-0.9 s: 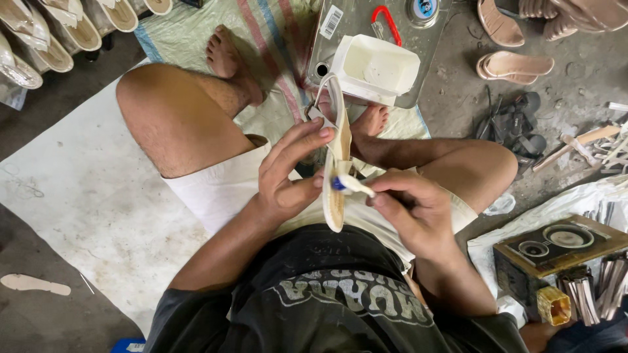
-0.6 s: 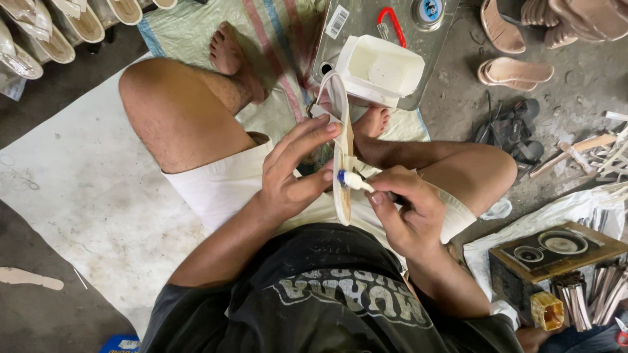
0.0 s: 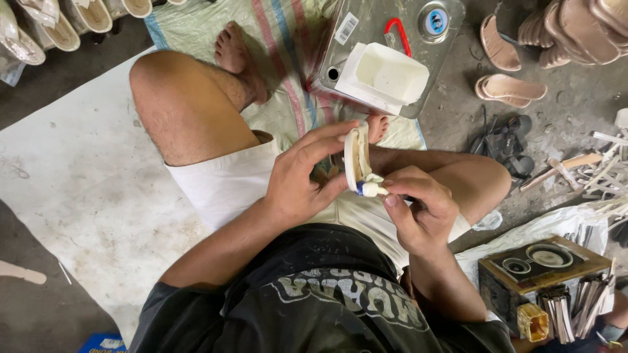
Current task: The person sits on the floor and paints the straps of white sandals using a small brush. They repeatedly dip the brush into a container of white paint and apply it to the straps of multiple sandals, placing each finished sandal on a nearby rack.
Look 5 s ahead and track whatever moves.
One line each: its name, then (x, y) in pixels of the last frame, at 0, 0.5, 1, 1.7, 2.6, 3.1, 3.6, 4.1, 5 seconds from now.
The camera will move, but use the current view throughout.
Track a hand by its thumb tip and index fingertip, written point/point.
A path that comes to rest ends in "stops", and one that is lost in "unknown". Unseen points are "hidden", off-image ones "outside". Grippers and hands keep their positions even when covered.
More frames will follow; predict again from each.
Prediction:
white strapped sandal with tan sole: (358, 159) (366, 183) (354, 194) (346, 187) (365, 188) (361, 182) (361, 163) (347, 141) (336, 133)
blue and white toothbrush: (391, 194) (418, 144) (411, 162) (480, 182) (409, 167) (404, 175) (392, 198) (380, 198) (371, 203)
left hand: (356, 178)/(345, 139) (351, 189)/(373, 144) (338, 186)/(364, 149) (336, 175)/(357, 149) (350, 183)/(362, 189) (348, 175)/(362, 178) (343, 166)/(357, 170) (329, 155)/(345, 152) (322, 134)/(341, 133)
right hand: (386, 194)/(391, 186) (420, 152)/(426, 140) (409, 161)/(417, 155) (470, 186)/(466, 170) (409, 167)/(415, 163) (405, 175)/(410, 169) (388, 194)/(396, 188) (372, 196)/(379, 191) (368, 206)/(374, 200)

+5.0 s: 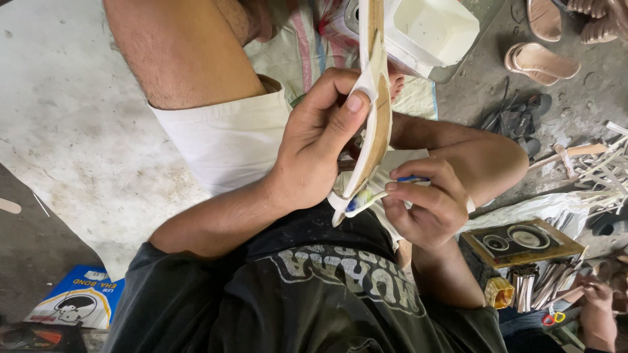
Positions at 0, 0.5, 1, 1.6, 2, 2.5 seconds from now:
white strapped sandal with tan sole: (375, 103) (389, 151) (371, 127) (455, 173) (308, 121) outside
blue and white toothbrush: (390, 188) (456, 118) (486, 109) (582, 160) (598, 140) (475, 116)
left hand: (359, 102)/(378, 104) (368, 121)/(382, 131) (364, 165)/(361, 106) (389, 176)/(443, 102) (279, 147)/(204, 46) outside
right hand: (386, 190)/(394, 185) (442, 131)/(446, 121) (456, 125)/(440, 106) (527, 177)/(518, 161) (514, 167)/(522, 146) (440, 120)/(451, 115)

